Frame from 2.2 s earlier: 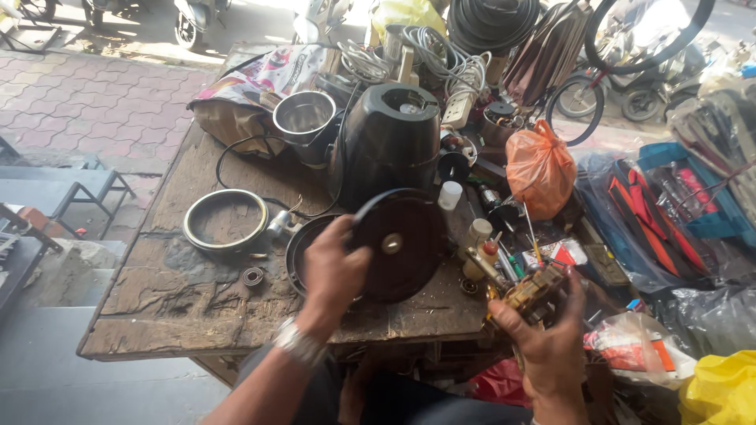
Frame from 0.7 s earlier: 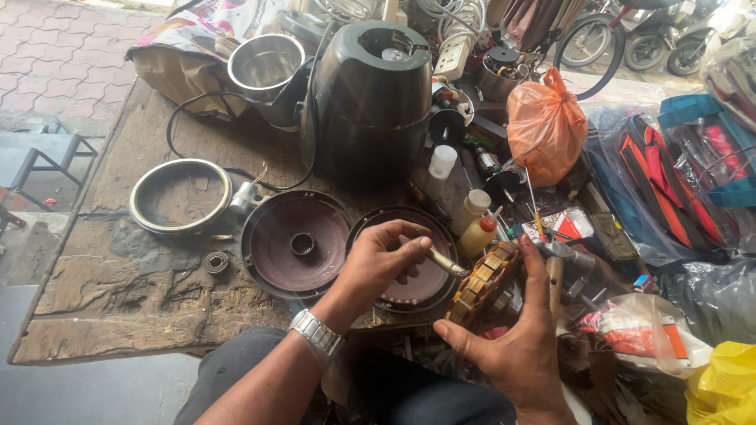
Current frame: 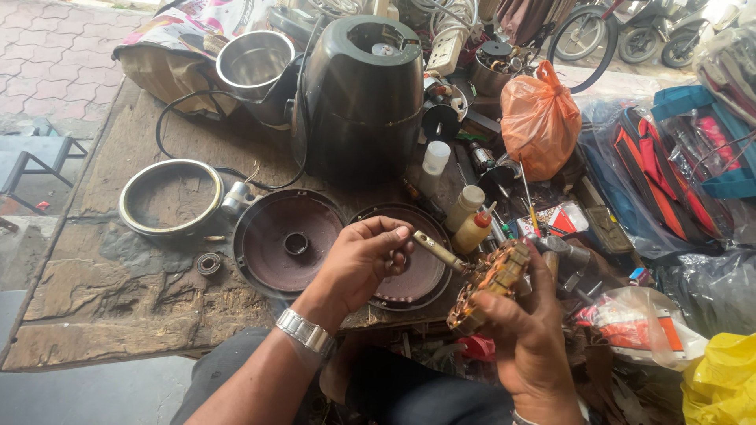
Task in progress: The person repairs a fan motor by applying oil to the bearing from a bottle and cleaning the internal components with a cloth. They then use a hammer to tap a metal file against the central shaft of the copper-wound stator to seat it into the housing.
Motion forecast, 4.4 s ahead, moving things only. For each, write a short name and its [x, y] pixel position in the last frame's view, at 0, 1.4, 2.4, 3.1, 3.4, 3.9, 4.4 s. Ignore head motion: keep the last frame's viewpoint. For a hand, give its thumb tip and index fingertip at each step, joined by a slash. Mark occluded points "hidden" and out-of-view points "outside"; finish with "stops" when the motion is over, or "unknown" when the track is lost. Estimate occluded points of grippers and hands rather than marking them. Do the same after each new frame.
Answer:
copper-wound stator with shaft: [488, 284] [472, 284] [464, 286] [461, 288] [470, 284] [474, 286] [478, 285]
left hand: [403, 229]/[408, 230] [393, 226]/[394, 222] [426, 284]/[429, 269] [280, 180]/[277, 172] [254, 183]/[247, 187] [252, 209]/[232, 168] [271, 216]/[284, 212]
right hand: [488, 299]/[511, 243] [453, 307]/[503, 238] [442, 327]/[491, 233] [444, 325]/[490, 237] [453, 319]/[500, 236] [459, 317]/[504, 237] [463, 314]/[505, 236]

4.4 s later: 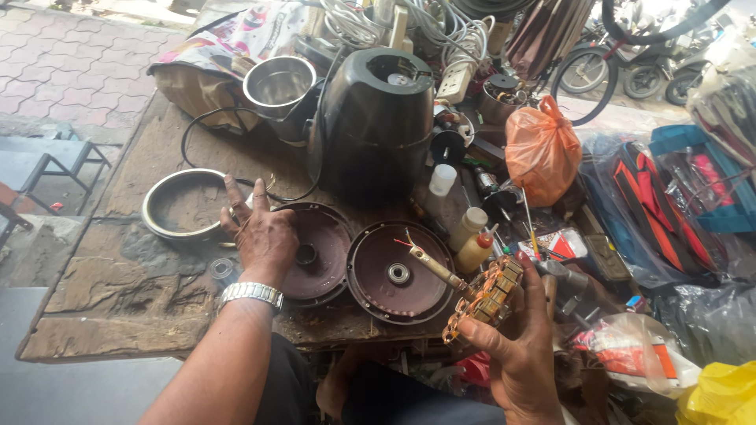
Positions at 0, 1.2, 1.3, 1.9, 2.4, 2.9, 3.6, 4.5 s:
copper-wound stator with shaft: [483, 300] [510, 297] [513, 300] [476, 291] [484, 291] [485, 288] [493, 313] outside
brown cloth: hidden hidden hidden hidden [569, 373] [658, 360] [613, 355] [561, 388]
left hand: [288, 224]/[301, 221] [361, 223]/[357, 209] [368, 222]/[367, 210] outside/[615, 422] outside outside outside/[661, 407] [549, 386]/[563, 371]
right hand: [468, 327]/[511, 255] [583, 287]/[497, 270] [587, 289]/[500, 272] [542, 281]/[475, 267] [552, 283]/[481, 269] [552, 282]/[489, 264] [578, 299]/[529, 274] outside

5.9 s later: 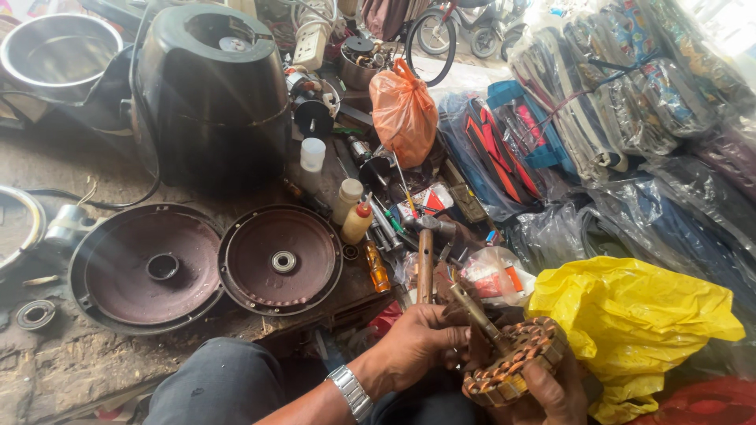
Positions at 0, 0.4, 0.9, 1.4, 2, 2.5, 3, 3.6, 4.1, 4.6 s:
copper-wound stator with shaft: [512, 360] [486, 364] [481, 367] [524, 365] [554, 361] [467, 276] [367, 260] [253, 255] [209, 245] [224, 243]
brown cloth: [470, 319] [451, 306] [447, 304] [465, 315] [464, 327] stops
left hand: [471, 333]/[474, 338] [463, 325]/[462, 335] [463, 327]/[460, 333] [476, 345]/[477, 342] [480, 383]/[485, 376] [378, 280]/[367, 253] [376, 298]/[295, 255] [208, 241]/[232, 236] [178, 221]/[209, 207] [207, 229]/[219, 192]
right hand: [537, 371]/[537, 321] [455, 397]/[533, 324] [468, 377]/[515, 320] [552, 383]/[550, 332] [643, 361]/[543, 319] [542, 274]/[461, 249] [411, 263]/[390, 237] [317, 334]/[314, 272] [293, 275]/[294, 255] [319, 229]/[313, 234]

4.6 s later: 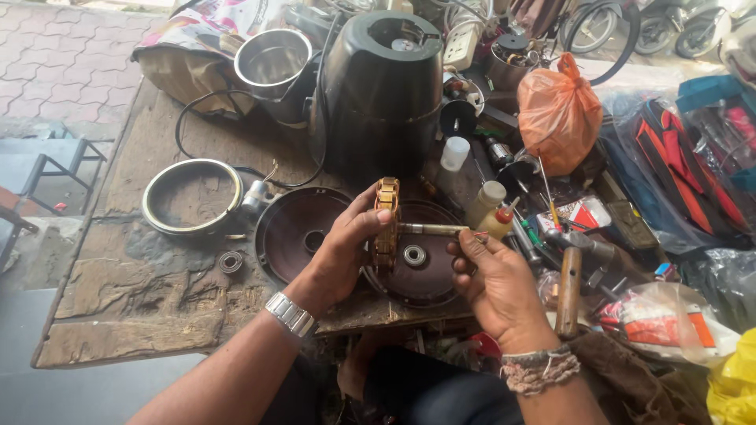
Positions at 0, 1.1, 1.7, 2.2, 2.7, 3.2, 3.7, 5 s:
copper-wound stator with shaft: [387, 226] [380, 222] [387, 230] [390, 227] [405, 237] [389, 236] [386, 230] [380, 225]
left hand: [381, 211]/[386, 182] [370, 198]/[383, 185] [384, 210]/[396, 193] [388, 214]/[384, 187] [410, 236]/[393, 184] [375, 213]/[401, 200] [379, 212]/[387, 191] [366, 205]/[380, 192]
right hand: [471, 227]/[462, 231] [469, 244]/[470, 213] [476, 231]/[479, 226] [485, 225]/[483, 214] [494, 220]/[488, 222] [490, 237]/[483, 234] [489, 217]/[474, 226] [611, 374]/[632, 375]

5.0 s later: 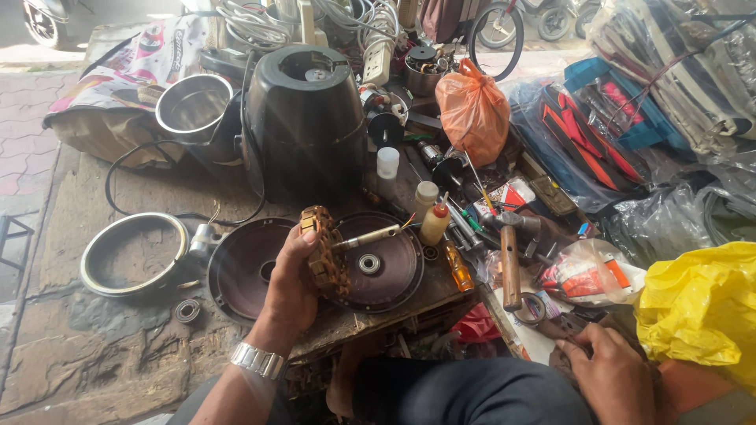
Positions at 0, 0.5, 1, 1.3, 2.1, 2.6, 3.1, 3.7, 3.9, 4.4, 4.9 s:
wooden-handled hammer: [510, 260] [510, 260] [516, 230] [524, 222] [521, 225] [528, 251] stops
long flat metal file: hidden hidden hidden hidden hidden hidden [454, 202] [454, 207] [456, 204] [510, 227] [474, 238]
left hand: [307, 236]/[322, 219] [304, 232]/[318, 219] [302, 232]/[316, 218] [302, 228]/[318, 214] [298, 226]/[318, 216] [293, 227]/[317, 218] [297, 227]/[315, 217] [300, 226]/[316, 216] [303, 228]/[319, 216] [320, 235]/[331, 221] [325, 236]/[317, 216]
right hand: [565, 344]/[583, 340] [530, 294]/[546, 277] [459, 243]/[476, 236] [464, 230]/[479, 218] [493, 254]/[491, 242] [505, 254]/[504, 257] [474, 271]/[482, 258] [471, 249]/[487, 228] [483, 225]/[489, 235] [507, 264]/[490, 266] [440, 292]/[439, 274]

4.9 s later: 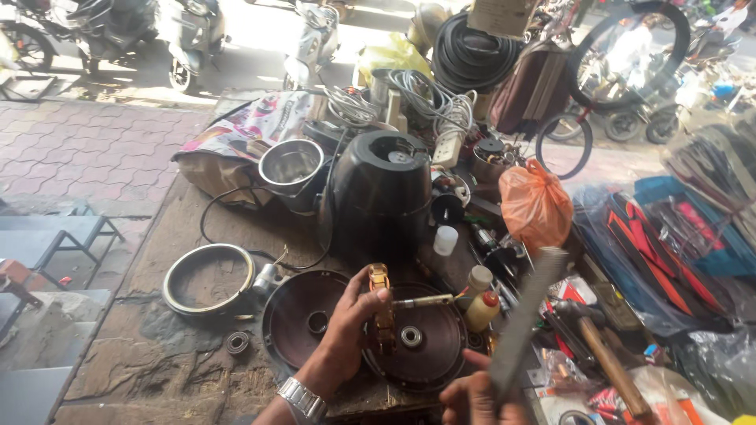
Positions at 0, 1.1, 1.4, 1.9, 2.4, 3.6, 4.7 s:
copper-wound stator with shaft: [383, 307] [388, 309] [388, 313] [390, 314] [376, 310] [388, 315] [419, 344]
long flat metal file: [523, 325] [424, 328] [417, 333] [420, 331] [437, 315] [461, 309] [506, 363]
left hand: [378, 293]/[371, 271] [389, 308]/[374, 268] [396, 327]/[372, 261] [399, 340]/[376, 260] [343, 270]/[379, 294] [371, 285]/[380, 289] [413, 413]/[412, 278]
right hand: [481, 375]/[481, 354] [434, 381]/[454, 335] [427, 383]/[444, 339] [439, 373]/[463, 327] [435, 374]/[456, 319] [436, 368]/[461, 318] [487, 340]/[479, 344]

